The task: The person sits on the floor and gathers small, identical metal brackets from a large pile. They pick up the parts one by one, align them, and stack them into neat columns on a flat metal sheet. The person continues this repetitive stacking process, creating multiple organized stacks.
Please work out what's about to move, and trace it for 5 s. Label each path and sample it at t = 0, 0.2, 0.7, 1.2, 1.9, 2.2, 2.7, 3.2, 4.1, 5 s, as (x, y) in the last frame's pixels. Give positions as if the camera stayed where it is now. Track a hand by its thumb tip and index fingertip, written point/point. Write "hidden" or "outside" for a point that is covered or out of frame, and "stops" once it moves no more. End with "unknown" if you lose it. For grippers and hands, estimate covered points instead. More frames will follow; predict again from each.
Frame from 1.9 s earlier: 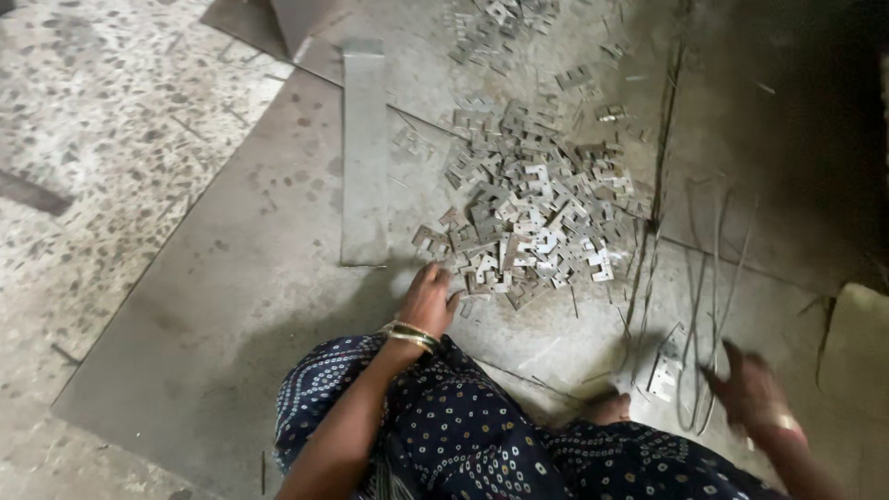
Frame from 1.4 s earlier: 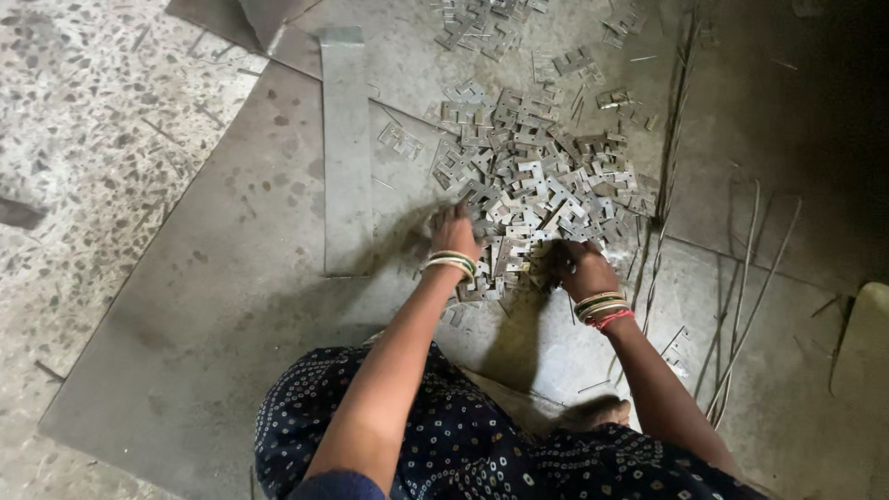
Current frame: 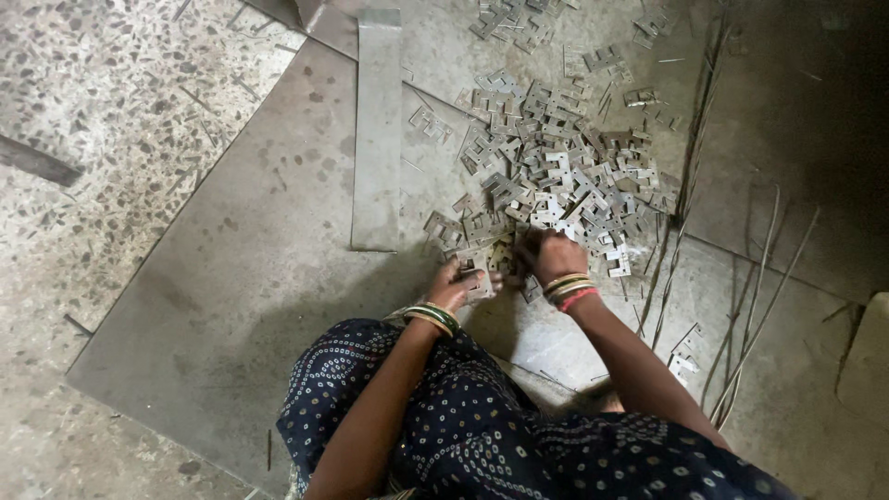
E-shaped metal bracket: hidden hidden hidden hidden hidden hidden (569, 254) (543, 235) hidden hidden
left hand: (482, 271)/(480, 258) (477, 277)/(477, 255) (467, 250)/(475, 258) (471, 272)/(460, 257) (478, 275)/(485, 275) (466, 259)/(479, 260) (465, 266)/(481, 267) (445, 256)/(481, 253) (452, 247)/(484, 262) (467, 255)/(489, 266)
right hand: (517, 247)/(544, 249) (517, 249)/(544, 242) (517, 252)/(519, 236) (521, 252)/(542, 235) (519, 270)/(534, 252) (526, 266)/(531, 259) (565, 244)/(573, 232) (552, 236)/(557, 226) (537, 98)/(535, 70) (571, 291)/(562, 265)

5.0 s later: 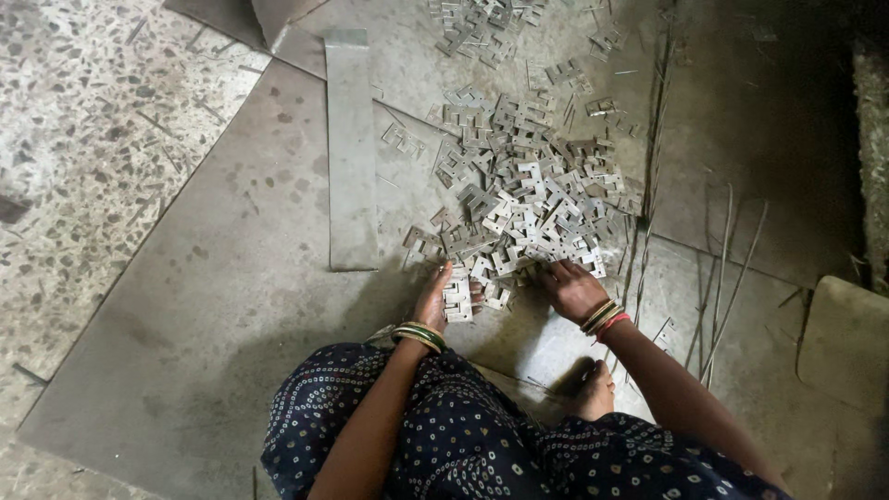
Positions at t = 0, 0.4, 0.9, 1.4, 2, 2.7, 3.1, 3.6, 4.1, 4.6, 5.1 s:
stack of E-shaped metal brackets: (457, 294) (461, 304) (448, 301) (433, 306) (439, 299) (439, 297) (446, 299) (438, 297) stops
left hand: (447, 264)/(469, 274) (453, 267)/(473, 277) (447, 269)/(448, 264) (430, 274)/(422, 262) (421, 266)/(437, 272) (409, 263)/(448, 275) (415, 264)/(445, 265) (403, 261)/(442, 274) (400, 257)/(435, 267) (397, 263)/(436, 260) (404, 263)/(436, 257)
right hand: (550, 293)/(540, 268) (516, 281)/(506, 262) (500, 293)/(485, 272) (472, 254)/(454, 226) (482, 247)/(486, 218) (518, 241)/(520, 220) (489, 263)/(508, 249) (473, 281)/(467, 258) (471, 271)/(477, 261) (498, 277)/(503, 274) (487, 282)/(463, 263)

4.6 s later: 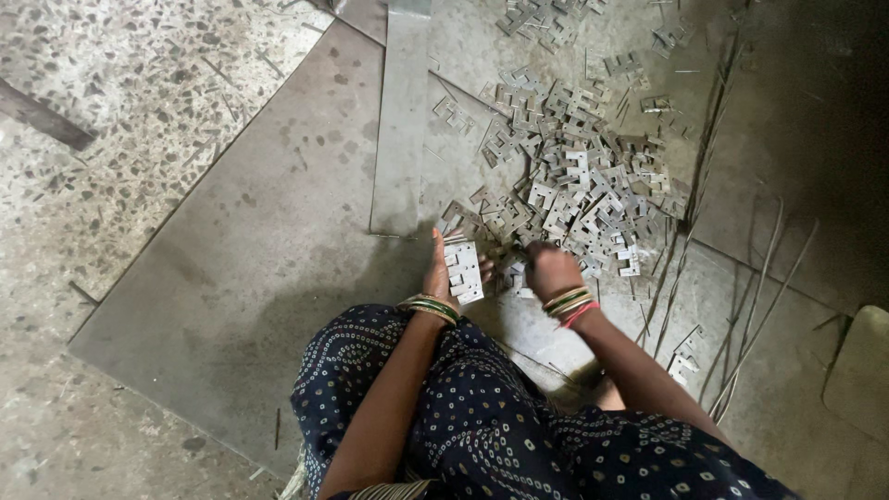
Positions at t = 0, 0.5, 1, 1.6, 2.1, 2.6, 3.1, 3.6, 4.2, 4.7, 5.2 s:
stack of E-shaped metal brackets: (463, 271) (464, 274) (470, 272) (476, 277) (471, 273) (477, 279) (485, 279) (492, 280) stops
left hand: (430, 233)/(467, 236) (437, 234)/(467, 234) (442, 232)/(474, 237) (446, 231)/(484, 251) (445, 230)/(479, 238) (452, 234)/(490, 253) (459, 234)/(498, 256) (486, 247)/(496, 262) (495, 249)/(496, 258) (501, 264)/(508, 259) (497, 266)/(505, 263)
right hand: (527, 261)/(531, 259) (515, 263)/(494, 242) (523, 264)/(504, 248) (528, 284)/(517, 268) (530, 278)/(526, 265) (567, 260)/(572, 247) (567, 273)/(581, 265) (559, 273)/(574, 265) (581, 283)/(588, 262) (585, 287)/(589, 271) (544, 239)/(564, 238)

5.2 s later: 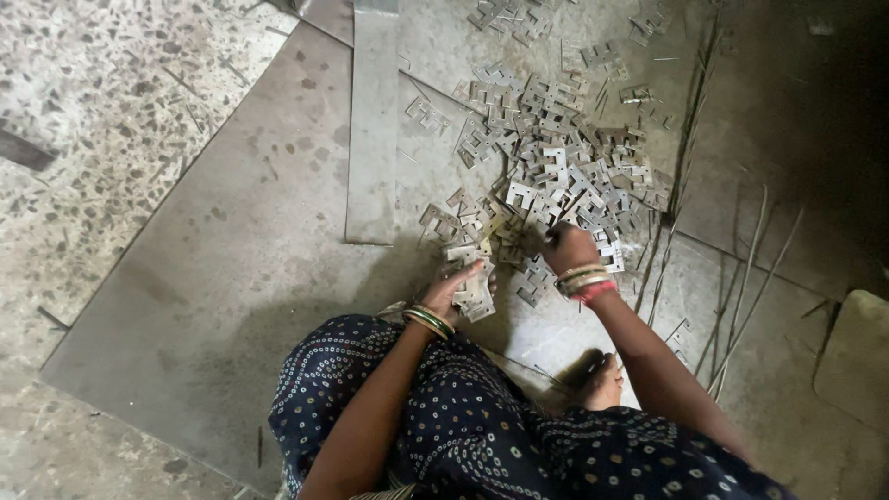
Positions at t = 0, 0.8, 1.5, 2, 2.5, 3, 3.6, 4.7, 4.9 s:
stack of E-shaped metal brackets: (471, 285) (472, 285) (459, 281) (452, 288) (440, 274) (421, 279) (424, 280) (417, 285) (414, 289)
left hand: (476, 266)/(485, 263) (471, 269)/(480, 269) (464, 261)/(473, 259) (456, 263)/(470, 267) (434, 252)/(436, 246) (426, 261)/(424, 252) (426, 258)/(422, 248) (419, 260)/(422, 253) (416, 263)/(416, 256)
right hand: (522, 238)/(542, 235) (535, 216)/(532, 189) (498, 281)/(506, 279) (503, 233)/(482, 212) (473, 243)/(470, 233) (478, 232)/(484, 208) (484, 241)/(501, 212) (443, 221)/(449, 211) (445, 224)/(444, 208)

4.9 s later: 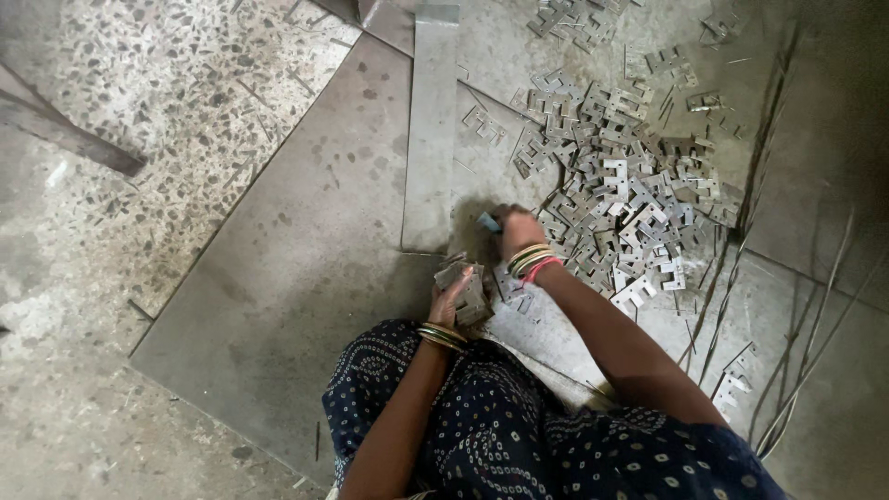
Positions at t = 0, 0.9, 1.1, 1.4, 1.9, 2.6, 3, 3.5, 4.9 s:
stack of E-shaped metal brackets: (464, 293) (471, 283) (471, 286) (465, 289) (470, 290) (471, 288) (477, 288) (498, 295) (511, 290)
left hand: (468, 268)/(466, 261) (469, 267)/(470, 259) (470, 270)/(474, 260) (466, 272)/(476, 268) (470, 272)/(485, 268) (472, 272)/(479, 266) (477, 269)/(488, 266) (498, 279)/(515, 277) (517, 272)/(531, 274)
right hand: (498, 231)/(497, 215) (517, 276)/(522, 266) (536, 266)/(520, 242) (498, 243)/(492, 233) (519, 284)/(513, 258) (499, 271)/(492, 247) (535, 265)/(536, 264) (652, 209)/(679, 196) (600, 218)/(620, 195)

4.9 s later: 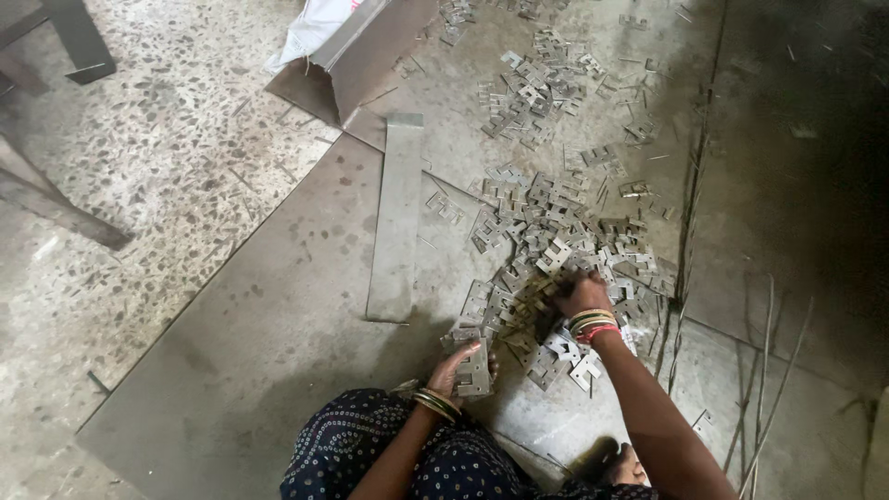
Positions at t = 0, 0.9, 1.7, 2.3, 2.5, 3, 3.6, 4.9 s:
stack of E-shaped metal brackets: (469, 362) (479, 359) (478, 359) (481, 369) (482, 366) (480, 368) (485, 372) (481, 362)
left hand: (474, 344)/(489, 346) (460, 336)/(482, 337) (473, 344)/(486, 343) (458, 329)/(489, 337) (471, 332)/(495, 344) (481, 346)/(493, 338) stops
right hand: (550, 293)/(567, 273) (500, 392)/(494, 390) (579, 326)/(581, 316) (527, 375)/(512, 360) (517, 375)/(502, 367) (579, 355)/(580, 328) (560, 332)/(531, 316) (613, 329)/(602, 318)

